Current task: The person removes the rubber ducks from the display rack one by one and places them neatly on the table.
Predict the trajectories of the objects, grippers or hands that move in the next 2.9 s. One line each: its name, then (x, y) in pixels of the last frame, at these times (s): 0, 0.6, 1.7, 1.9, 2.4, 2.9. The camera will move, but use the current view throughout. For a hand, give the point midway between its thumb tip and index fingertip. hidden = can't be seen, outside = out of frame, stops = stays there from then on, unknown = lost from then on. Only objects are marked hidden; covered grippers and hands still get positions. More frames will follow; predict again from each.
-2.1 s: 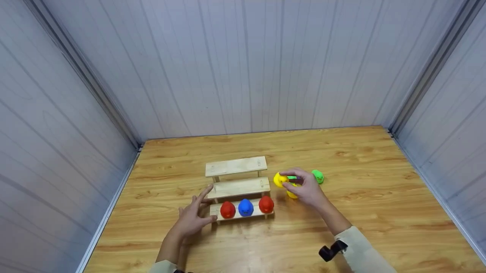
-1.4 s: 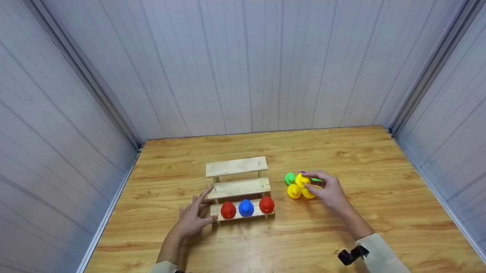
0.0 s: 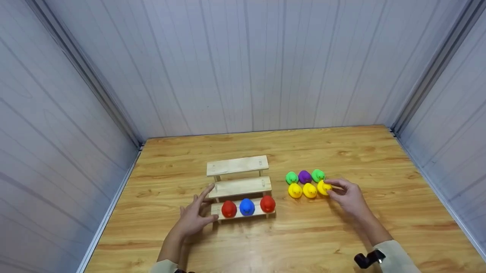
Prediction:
right hand: (323, 185) (322, 187) (323, 183) (323, 180) (316, 177) (302, 183)

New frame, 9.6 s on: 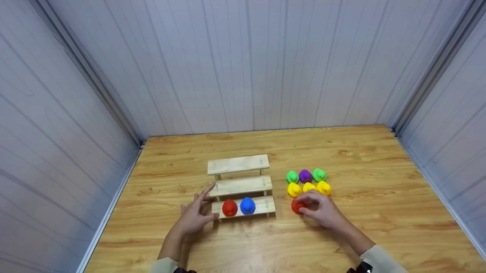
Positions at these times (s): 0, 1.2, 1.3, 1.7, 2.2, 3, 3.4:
right hand: (294, 204) (278, 200) (276, 201) (265, 203) (253, 203) (242, 207) unknown

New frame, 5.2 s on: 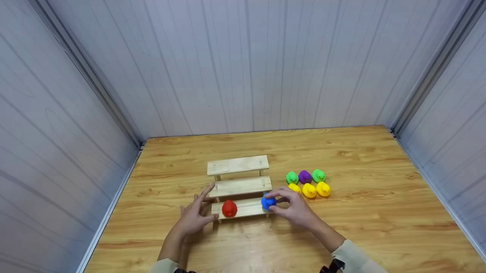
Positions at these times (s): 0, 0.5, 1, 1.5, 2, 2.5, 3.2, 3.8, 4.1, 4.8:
blue rubber duck: (269, 202) (279, 197) (293, 194) (305, 194) (310, 197) (313, 203) stops
right hand: (264, 201) (276, 196) (289, 194) (301, 193) (307, 197) (309, 203) (310, 205) (310, 202) (312, 197) (295, 191)

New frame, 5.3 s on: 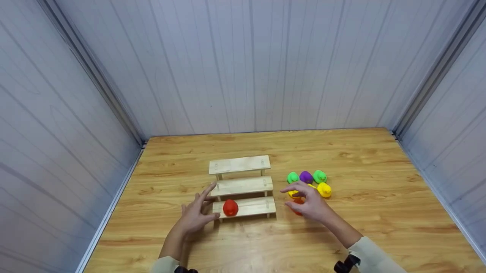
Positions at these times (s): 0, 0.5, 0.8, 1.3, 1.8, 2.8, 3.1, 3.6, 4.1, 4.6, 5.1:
red rubber duck: (231, 208) (231, 208) (231, 208) (231, 208) (231, 208) (230, 208) (230, 208) (231, 209) (234, 207) (241, 206) (256, 203)
right hand: (281, 196) (266, 196) (263, 196) (246, 201) (234, 204) (225, 207) (225, 209) (226, 210) (228, 209) (236, 207) (251, 203)

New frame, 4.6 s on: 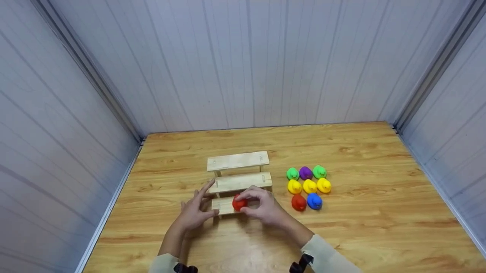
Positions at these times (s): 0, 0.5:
red rubber duck: (240, 202) (255, 199)
right hand: (235, 204) (250, 200)

